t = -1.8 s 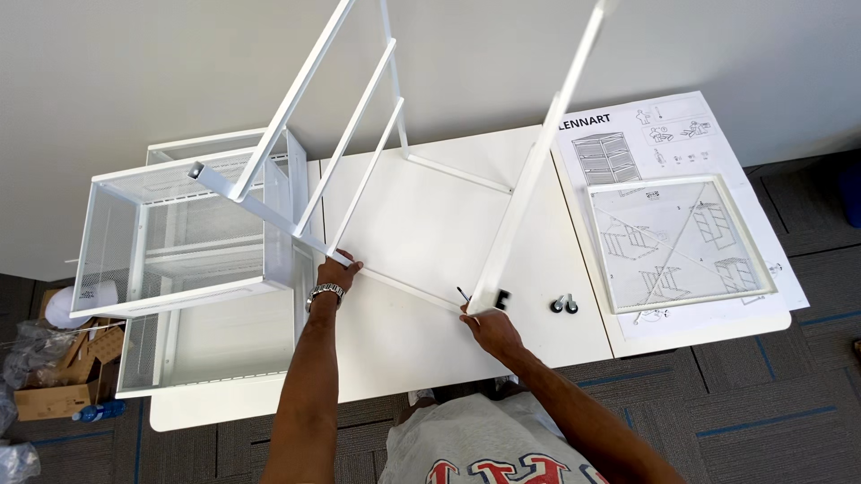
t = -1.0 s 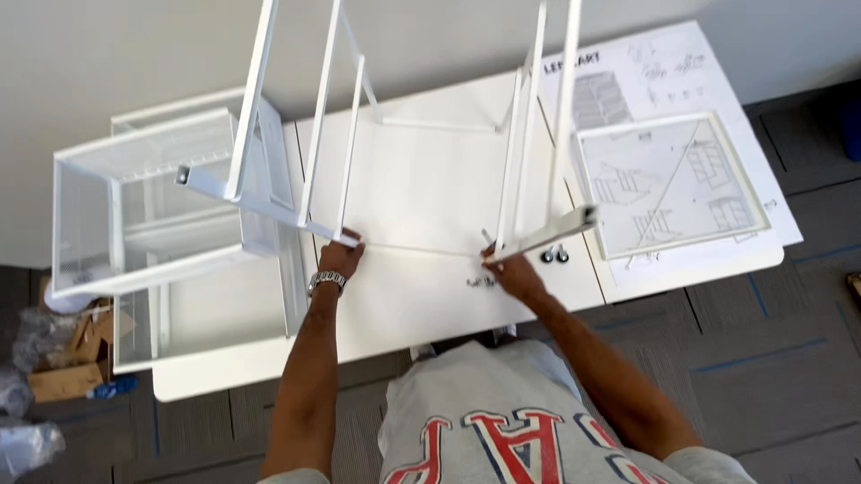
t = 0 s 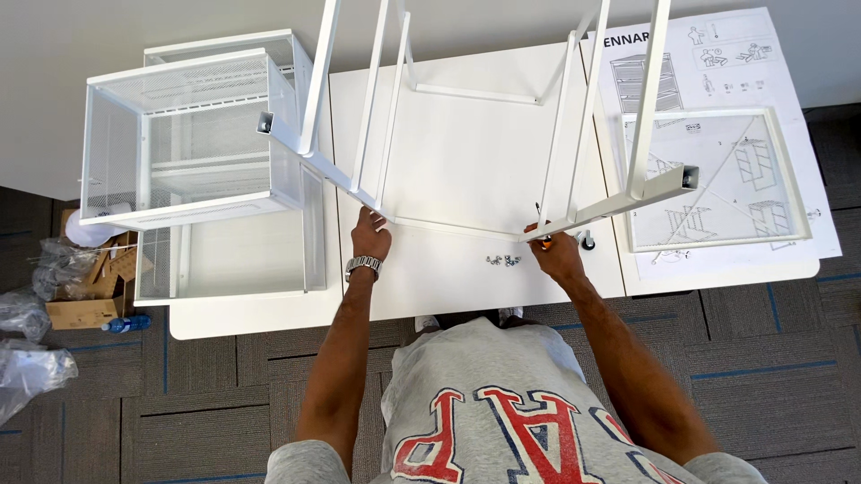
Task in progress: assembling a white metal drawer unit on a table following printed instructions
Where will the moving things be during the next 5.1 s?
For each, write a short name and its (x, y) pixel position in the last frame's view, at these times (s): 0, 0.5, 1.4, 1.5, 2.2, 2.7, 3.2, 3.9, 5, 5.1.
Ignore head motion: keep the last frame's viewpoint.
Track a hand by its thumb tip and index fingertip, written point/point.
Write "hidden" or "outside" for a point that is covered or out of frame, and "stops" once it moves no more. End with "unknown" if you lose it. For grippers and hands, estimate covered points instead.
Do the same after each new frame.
white metal drawer unit frame: (468, 124) (464, 122) (555, 115) (568, 107) (578, 110) (580, 114) (566, 126) (548, 119) (432, 103) (426, 104)
orange-handled screwdriver: (543, 235) (537, 241) (589, 216) (596, 214) (623, 209) (624, 200) (622, 202) (604, 213) hidden hidden
left hand: (381, 233)/(375, 204) (376, 203)/(376, 198) (451, 232)/(441, 219) (460, 233)/(450, 218) (451, 246)/(456, 215) (461, 252)/(472, 208) (471, 237)/(463, 220) (444, 233)/(434, 203) (348, 158)/(350, 140) (343, 153)/(346, 133)
right hand: (533, 243)/(530, 229) (516, 244)/(523, 237) (575, 215)/(582, 201) (579, 211)/(586, 200) (609, 195)/(624, 188) (610, 188)/(617, 183) (605, 190)/(611, 186) (584, 200)/(595, 195) (463, 258)/(472, 246) (455, 257)/(464, 244)

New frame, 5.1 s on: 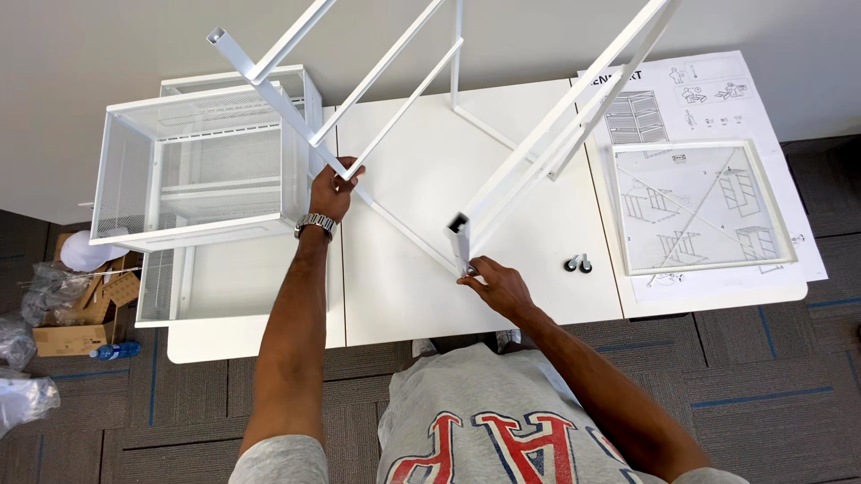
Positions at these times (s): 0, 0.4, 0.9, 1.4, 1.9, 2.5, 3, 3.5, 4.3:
white metal drawer unit frame: (433, 134) (432, 134) (452, 143) (446, 155) (445, 166) (439, 179) (433, 183) (431, 185) (423, 188)
orange-handled screwdriver: hidden hidden (611, 198) (594, 187) (559, 190) (557, 206) (536, 207) (542, 205) (562, 235)
left hand: (353, 179)/(356, 161) (340, 203)/(304, 162) (469, 266)/(459, 238) (413, 280)/(423, 272) (398, 282)/(405, 260) (366, 298)/(380, 277) (355, 289)/(356, 263) (345, 285)/(358, 282) (303, 298)/(321, 294)
right hand: (459, 279)/(468, 267) (457, 280)/(466, 266) (605, 188)/(597, 184) (577, 156)/(574, 155) (535, 181)/(536, 174) (530, 208)/(529, 199) (523, 199)/(522, 204) (524, 213)/(526, 207) (533, 227)/(533, 224)

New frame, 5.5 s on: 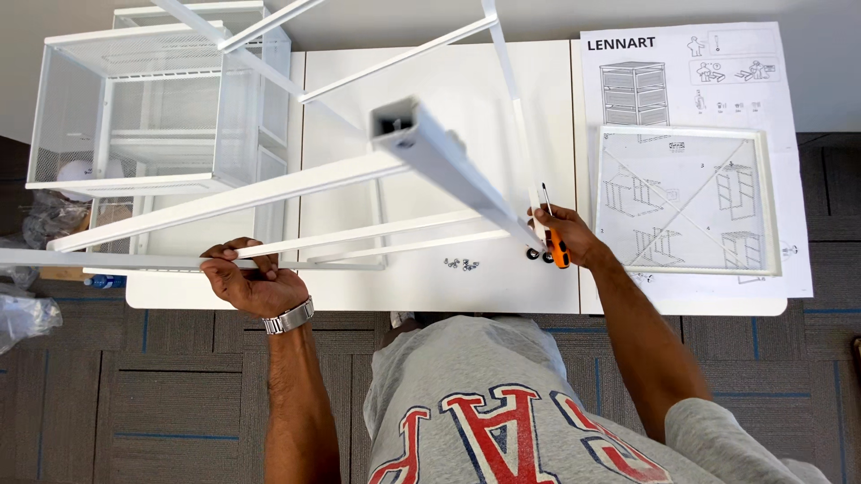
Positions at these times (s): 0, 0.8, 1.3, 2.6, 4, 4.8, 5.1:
white metal drawer unit frame: (383, 155) (408, 141) (418, 136) (460, 142) (470, 120) (463, 138) (492, 160)
orange-handled screwdriver: (554, 238) (626, 268) (630, 289) (628, 319) (594, 296) (583, 298) (600, 303)
left hand: (208, 264)/(231, 261) (264, 216)/(280, 216) (265, 178)/(284, 179) (337, 153)/(355, 159) (367, 163)/(372, 162) (414, 214)/(438, 226) (503, 287)/(490, 259)
right hand: (530, 210)/(529, 213) (616, 233)/(603, 232) (622, 257)/(611, 254) (604, 282)/(603, 276) (560, 263)/(571, 258) (576, 245)/(550, 256) (582, 253)/(561, 263)

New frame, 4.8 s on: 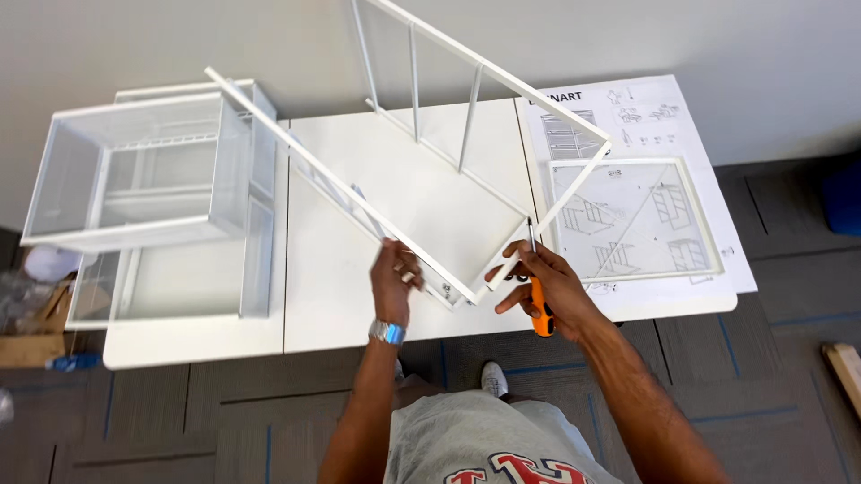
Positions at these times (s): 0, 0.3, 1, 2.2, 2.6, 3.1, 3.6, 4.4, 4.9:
white metal drawer unit frame: (424, 168) (450, 179) (453, 179) (441, 187) (438, 187) (422, 195) (419, 216) (432, 218) (432, 219)
orange-handled screwdriver: (537, 289) (552, 292) (545, 293) (612, 213) (613, 209) (598, 258) (576, 324) (566, 345) (564, 345)
left hand: (388, 240)/(410, 250) (468, 287)/(456, 267) (462, 282)/(453, 265) (447, 288)/(440, 271) (423, 296)/(418, 278) (371, 309)/(374, 291) (331, 313)/(340, 297) (340, 305)/(355, 281) (340, 301)/(361, 279)
right hand: (523, 243)/(505, 257) (529, 247)/(515, 262) (515, 250)/(503, 260) (623, 151)/(581, 168) (589, 170)/(576, 174) (577, 216)/(563, 215) (562, 277)/(552, 268) (562, 298)/(547, 289) (567, 294)/(545, 291)

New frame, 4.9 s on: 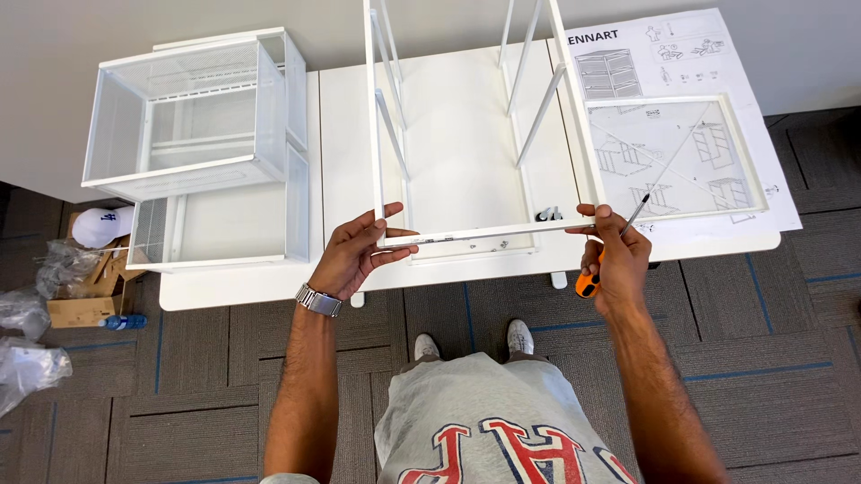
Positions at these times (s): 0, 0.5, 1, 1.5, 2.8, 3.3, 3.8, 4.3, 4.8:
orange-handled screwdriver: (603, 258) (601, 257) (606, 254) (575, 274) (505, 276) (446, 303) (458, 311) (445, 309) (418, 324)
left hand: (383, 220)/(400, 204) (373, 209)/(403, 203) (379, 220)/(401, 204) (379, 225)/(398, 227) (450, 251)/(453, 243) (410, 258)/(417, 257) (421, 261)/(432, 260) (405, 266)/(421, 264) (398, 214)/(392, 216)
right hand: (607, 207)/(583, 208) (623, 206)/(582, 210) (614, 209)/(593, 227) (572, 258)/(572, 253) (502, 282)/(504, 276) (445, 310)/(448, 296) (461, 311)/(452, 301) (451, 310)/(442, 299) (418, 330)/(420, 312)

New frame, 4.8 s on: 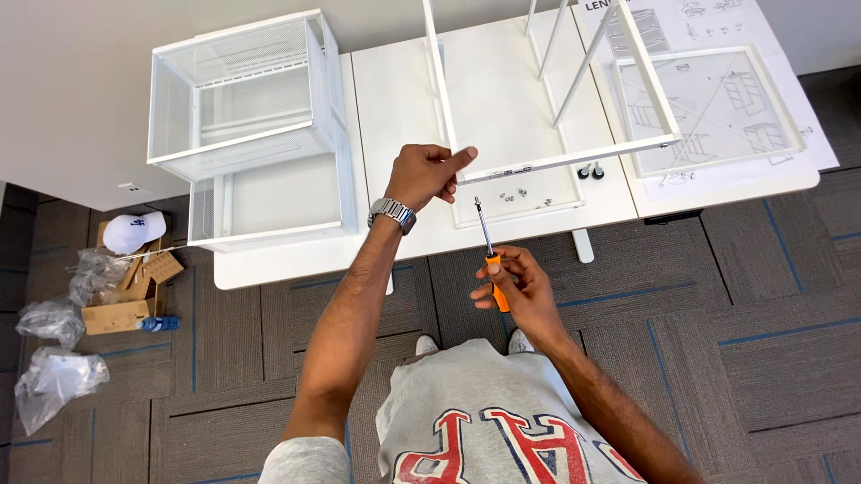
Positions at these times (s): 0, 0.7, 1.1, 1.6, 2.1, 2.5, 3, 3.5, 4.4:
orange-handled screwdriver: (492, 261) (508, 258) (502, 254) (496, 245) (496, 241) stops
small metal screw: (476, 200) (491, 196) (482, 193) (476, 184) (474, 182) (478, 183) stops
left hand: (470, 155)/(457, 164) (442, 178)/(475, 153) (460, 179)/(477, 172) (462, 181)/(477, 173) (463, 181)/(479, 173) (465, 181)/(481, 171) (470, 182)/(491, 148) (472, 182)/(491, 144) (469, 177)/(484, 163)
right hand: (495, 264)/(492, 251) (508, 262)/(506, 249) (501, 259)/(500, 245) (495, 248)/(495, 238) (498, 240)/(493, 235) (489, 249)/(501, 234) (501, 248)/(511, 234) (501, 249)/(509, 240) (511, 247)/(495, 249)

